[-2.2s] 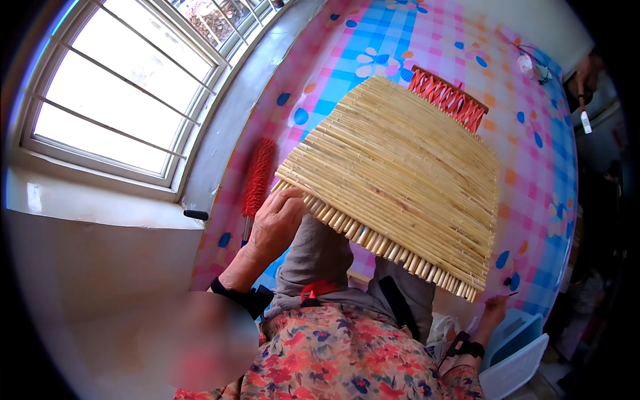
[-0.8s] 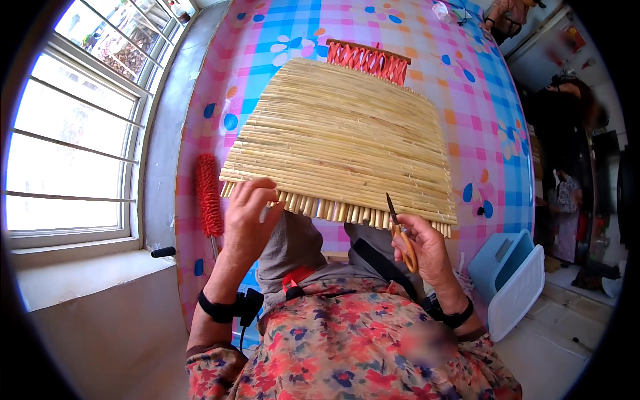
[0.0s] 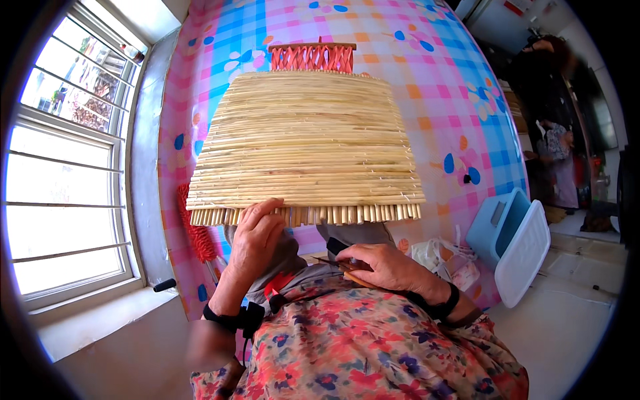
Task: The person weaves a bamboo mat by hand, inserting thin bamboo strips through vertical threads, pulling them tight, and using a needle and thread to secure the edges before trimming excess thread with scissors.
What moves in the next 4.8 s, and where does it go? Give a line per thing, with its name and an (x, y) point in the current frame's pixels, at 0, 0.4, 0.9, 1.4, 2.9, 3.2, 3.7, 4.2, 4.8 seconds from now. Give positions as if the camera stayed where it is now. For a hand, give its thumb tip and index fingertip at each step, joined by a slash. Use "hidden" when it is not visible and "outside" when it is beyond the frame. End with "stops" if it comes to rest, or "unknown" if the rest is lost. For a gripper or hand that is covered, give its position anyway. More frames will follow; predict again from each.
orange-handled scissors: (345, 267) (324, 288) (319, 208) (317, 203) (203, 268) (201, 272) (194, 276) (183, 276) (193, 272)
left hand: (281, 228)/(280, 221) (226, 252)/(220, 247) (186, 222)/(185, 216) (184, 209)/(182, 209) (184, 264)/(188, 261) (186, 267)/(191, 266) (173, 270)/(179, 271) (175, 272)/(182, 272) (185, 287)/(186, 278)
right hand: (348, 276)/(339, 258) (324, 290)/(314, 270) (313, 215)/(314, 194) (312, 211)/(312, 190) (197, 277)/(204, 264) (195, 280)/(202, 270) (186, 283)/(198, 276) (179, 283)/(190, 280) (188, 277)/(191, 263)

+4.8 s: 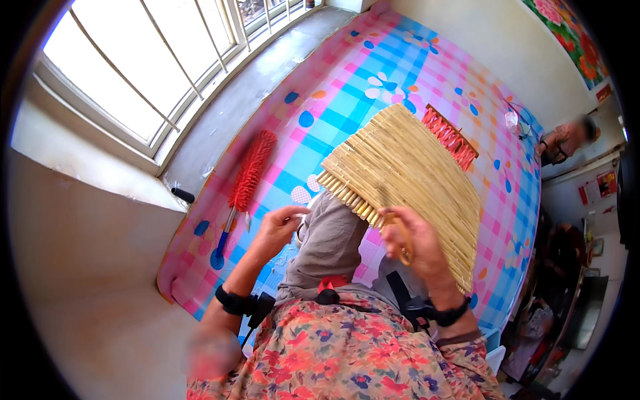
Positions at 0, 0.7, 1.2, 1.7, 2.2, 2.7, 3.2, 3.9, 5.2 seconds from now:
orange-handled scissors: (391, 220) (423, 300) hidden hidden hidden hidden hidden hidden hidden
spool of white thread: (248, 221) (248, 221) (248, 221) (248, 221) (248, 221) (248, 221) (248, 221) (248, 221) (312, 244)
sewing needle: hidden hidden hidden hidden hidden (313, 259) (294, 277) hidden hidden
left hand: (300, 221)/(307, 214) (312, 245)/(315, 242) (347, 241)/(344, 243) (334, 245)/(336, 236) (349, 269)/(358, 243) (306, 253)/(312, 232) (290, 274)/(303, 256) (239, 225)/(239, 220) (317, 280)/(313, 222)
right hand: (393, 221)/(382, 211) (428, 301)/(427, 302) (424, 298)/(424, 299) (489, 289)/(487, 286) (362, 285)/(356, 271) (320, 263)/(314, 254) (307, 266)/(305, 264) (382, 241)/(387, 242) (344, 299)/(339, 295)

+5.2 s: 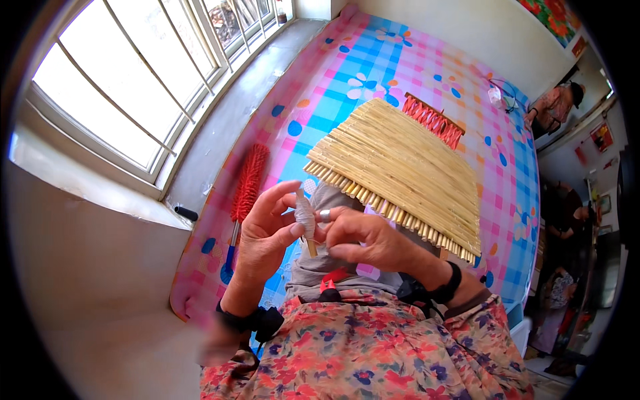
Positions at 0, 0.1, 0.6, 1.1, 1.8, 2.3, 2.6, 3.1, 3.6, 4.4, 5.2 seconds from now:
spool of white thread: (305, 218) (305, 224) (272, 250) (265, 264) (267, 283) (268, 295) (268, 295) (268, 295) hidden hidden hidden
sewing needle: hidden hidden (349, 294) (345, 298) hidden hidden hidden hidden hidden hidden (445, 248)
length of white thread: hidden hidden hidden (304, 273) (276, 284) (305, 278) (328, 268) (284, 237) (289, 250) (435, 246) (418, 254)
left hand: (302, 228)/(294, 178) (309, 242)/(299, 189) (265, 259)/(265, 238) (262, 277)/(261, 265) (224, 270)/(225, 269) (258, 260)/(256, 253) (318, 268)/(323, 252) (207, 238)/(208, 237) (193, 224)/(189, 215) (415, 247)/(414, 244) (380, 248)/(393, 231)
right hand: (334, 252)/(329, 250) (344, 265)/(339, 266) (351, 289)/(347, 285) (350, 279)/(347, 279) (352, 274)/(346, 274) (349, 280)/(344, 279) (342, 258)/(337, 262) (412, 237)/(405, 233) (437, 252)/(434, 250) (455, 251)/(449, 251) (455, 250)/(449, 248)

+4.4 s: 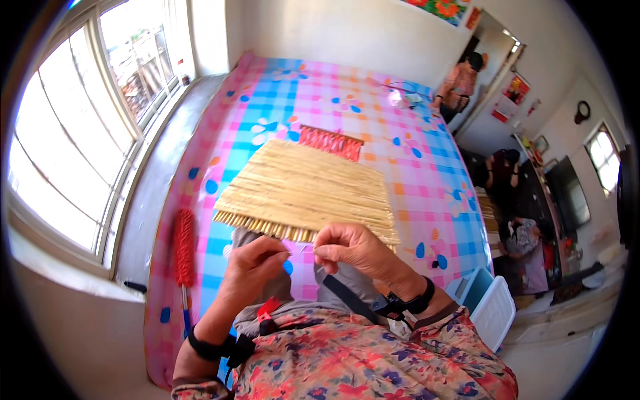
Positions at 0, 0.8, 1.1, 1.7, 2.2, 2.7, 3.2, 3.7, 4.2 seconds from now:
sewing needle: hidden (316, 250) (295, 251) hidden hidden hidden hidden (233, 245) (201, 260)
length of white thread: (302, 251) (289, 263) (284, 248) (280, 243) (249, 242) (169, 286) (188, 283) (204, 243) (194, 258)
left hand: (286, 258)/(285, 256) (264, 269)/(269, 250) (274, 260)/(275, 239) (262, 248)/(262, 244) (226, 240)/(225, 239) outside (214, 397)/(222, 397) (201, 245)/(200, 243) (191, 261)/(189, 261)
right hand: (320, 250)/(316, 252) (327, 249)/(323, 250) (302, 251)/(299, 252) (301, 228)/(299, 226) (330, 220)/(327, 218) (327, 236)/(321, 229) (319, 243)/(315, 241) (235, 247)/(229, 239) (204, 259)/(204, 259)

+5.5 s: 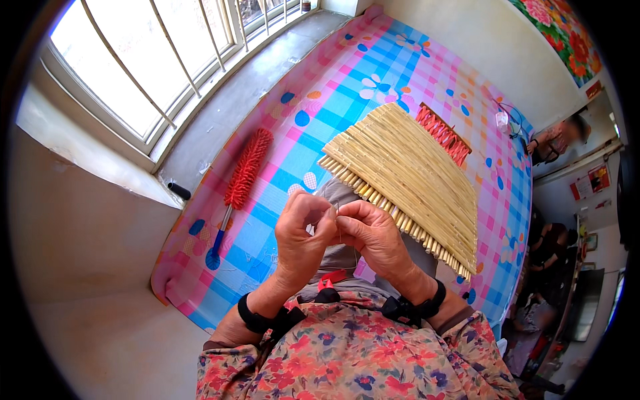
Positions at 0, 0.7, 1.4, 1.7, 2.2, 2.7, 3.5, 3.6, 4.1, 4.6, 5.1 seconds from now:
sewing needle: (338, 211) (336, 219) (334, 218) (335, 217) (340, 215) (341, 213) (350, 216) stops
length of white thread: (338, 232) (336, 235) (334, 238) (336, 239) (339, 234) (341, 232) (351, 232) (352, 235) (347, 233) (345, 210) (351, 212)
right hand: (345, 216)/(335, 213) (345, 226)/(333, 222) (342, 225)/(330, 222) (343, 224)/(331, 220) (346, 222)/(335, 218) (348, 222)/(338, 217) (357, 220)/(351, 212) (356, 220)/(351, 213) (357, 212)/(352, 211) (372, 203)/(364, 198) (356, 217)/(350, 215)

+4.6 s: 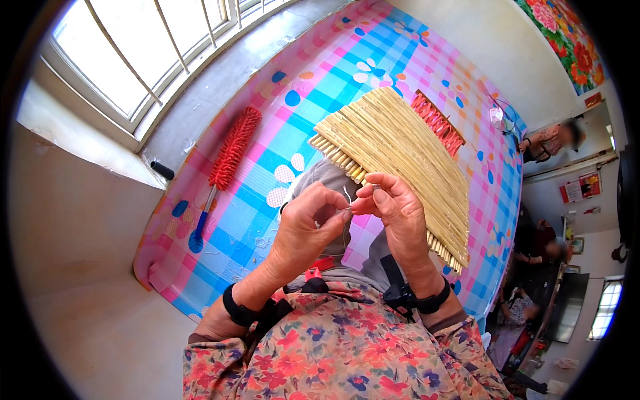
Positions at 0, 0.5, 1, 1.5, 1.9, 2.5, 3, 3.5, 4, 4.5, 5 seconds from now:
length of white thread: (346, 196) (352, 199) (353, 193) (353, 195) (349, 210) (348, 202) (349, 202) (351, 198) (349, 197) (344, 200) (335, 225)
right hand: (378, 190)/(368, 184) (358, 205)/(350, 202) (354, 207)/(349, 203) (358, 202)/(350, 200) (362, 208)/(356, 204) (357, 209)/(351, 208) (355, 207)/(348, 206) (353, 209)/(347, 207) (352, 209)/(347, 207) (358, 202)/(349, 199) (349, 216)/(345, 195)

